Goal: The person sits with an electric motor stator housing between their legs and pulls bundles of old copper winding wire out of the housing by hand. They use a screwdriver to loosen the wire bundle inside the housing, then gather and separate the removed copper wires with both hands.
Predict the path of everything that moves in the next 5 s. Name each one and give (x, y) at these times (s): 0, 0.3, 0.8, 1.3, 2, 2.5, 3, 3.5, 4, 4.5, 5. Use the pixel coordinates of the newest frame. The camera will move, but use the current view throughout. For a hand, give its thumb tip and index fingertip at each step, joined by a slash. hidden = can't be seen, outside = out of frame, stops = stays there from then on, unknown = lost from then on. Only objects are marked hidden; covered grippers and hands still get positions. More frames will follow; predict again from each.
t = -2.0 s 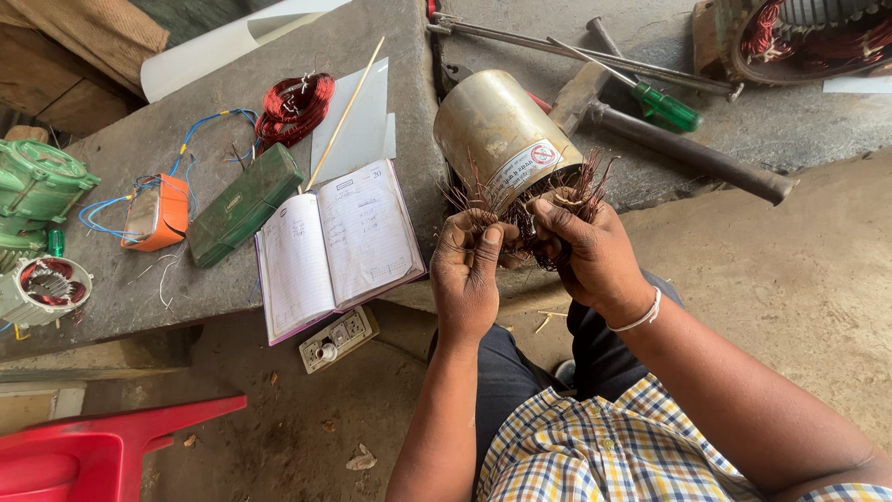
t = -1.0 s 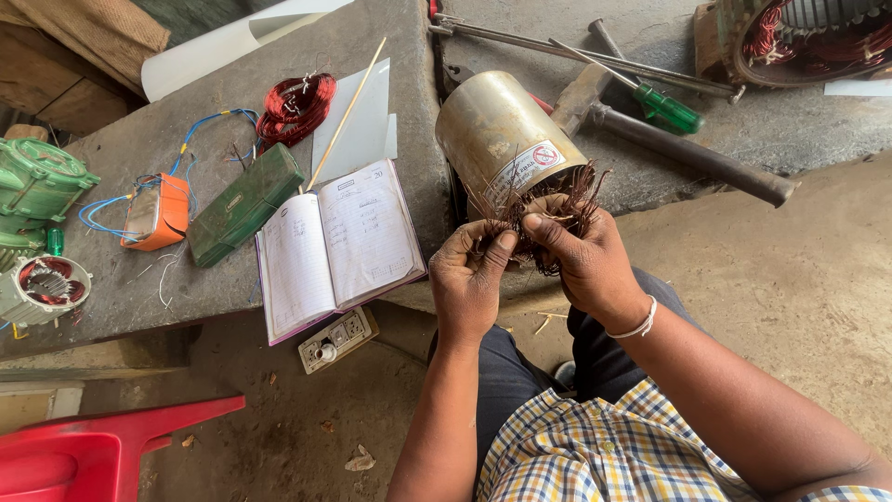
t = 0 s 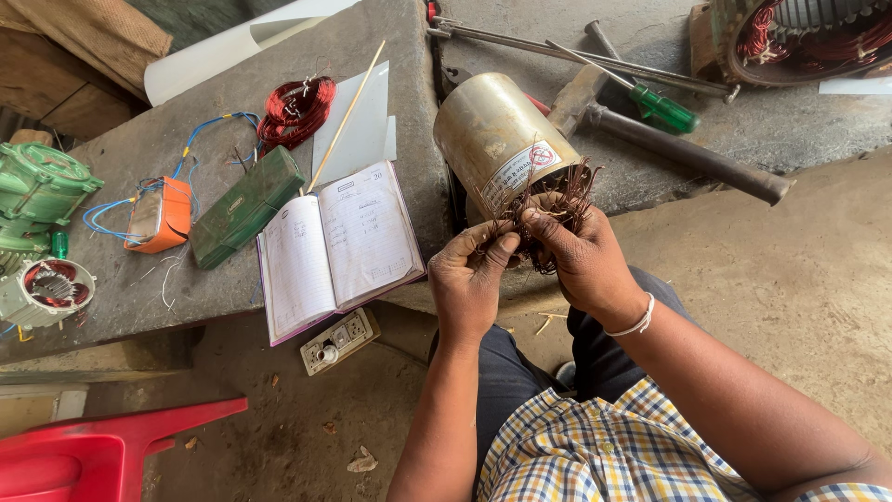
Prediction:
right hand: (534, 216)/(523, 219) (531, 217)/(522, 221) (527, 223)/(516, 223) (542, 217)/(527, 209) (539, 214)/(533, 211) (540, 217)/(532, 213) (543, 214)/(546, 223) (538, 219)/(527, 218) (536, 223)/(533, 218) (537, 221)/(530, 218) (530, 220)/(523, 220)

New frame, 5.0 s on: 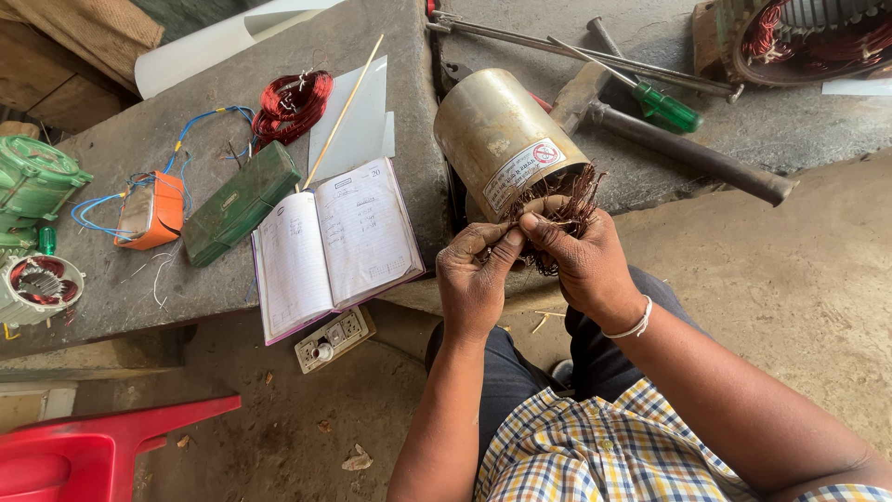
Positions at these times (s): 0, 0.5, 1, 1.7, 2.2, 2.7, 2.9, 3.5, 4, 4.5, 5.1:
right hand: (531, 218)/(523, 218) (537, 216)/(528, 216) (539, 213)/(529, 211) (540, 215)/(531, 210) (539, 213)/(529, 213) (540, 213)/(531, 217) (541, 210)/(533, 213) (555, 203)/(550, 199) (539, 215)/(532, 210) (546, 212)/(539, 197) (549, 207)/(541, 204)

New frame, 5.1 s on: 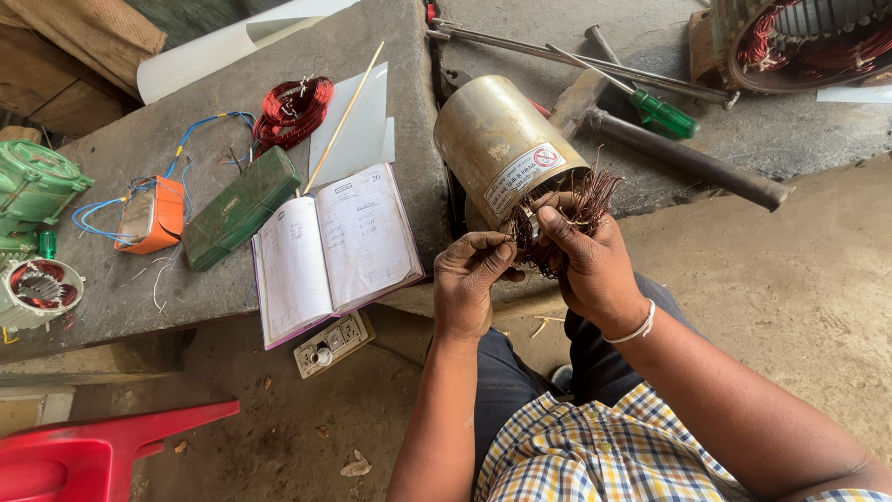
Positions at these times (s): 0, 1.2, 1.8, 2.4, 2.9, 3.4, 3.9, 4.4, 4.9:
cylindrical metal stator housing: (506, 149) (506, 149) (496, 164) (481, 175) (471, 173) (472, 177) (515, 156) (509, 156) (481, 180)
bundle of old copper wire: (555, 224) (559, 227) (516, 287) (511, 298) (509, 294) (534, 281) (528, 249) (516, 257) (492, 293)
left hand: (505, 249)/(507, 244) (523, 251)/(522, 247) (521, 260)/(532, 255) (528, 261)/(541, 259) (524, 276)/(544, 266) (536, 244)/(547, 265) (549, 265)/(533, 256) (518, 289)/(524, 275) (494, 317)/(494, 302)
right hand: (548, 213)/(540, 209) (536, 232)/(533, 232) (533, 345)/(516, 320) (591, 445)/(562, 417) outside/(532, 500) (426, 180)/(406, 125) (519, 150)/(500, 105) (519, 164)/(501, 90) (498, 148)/(483, 104)

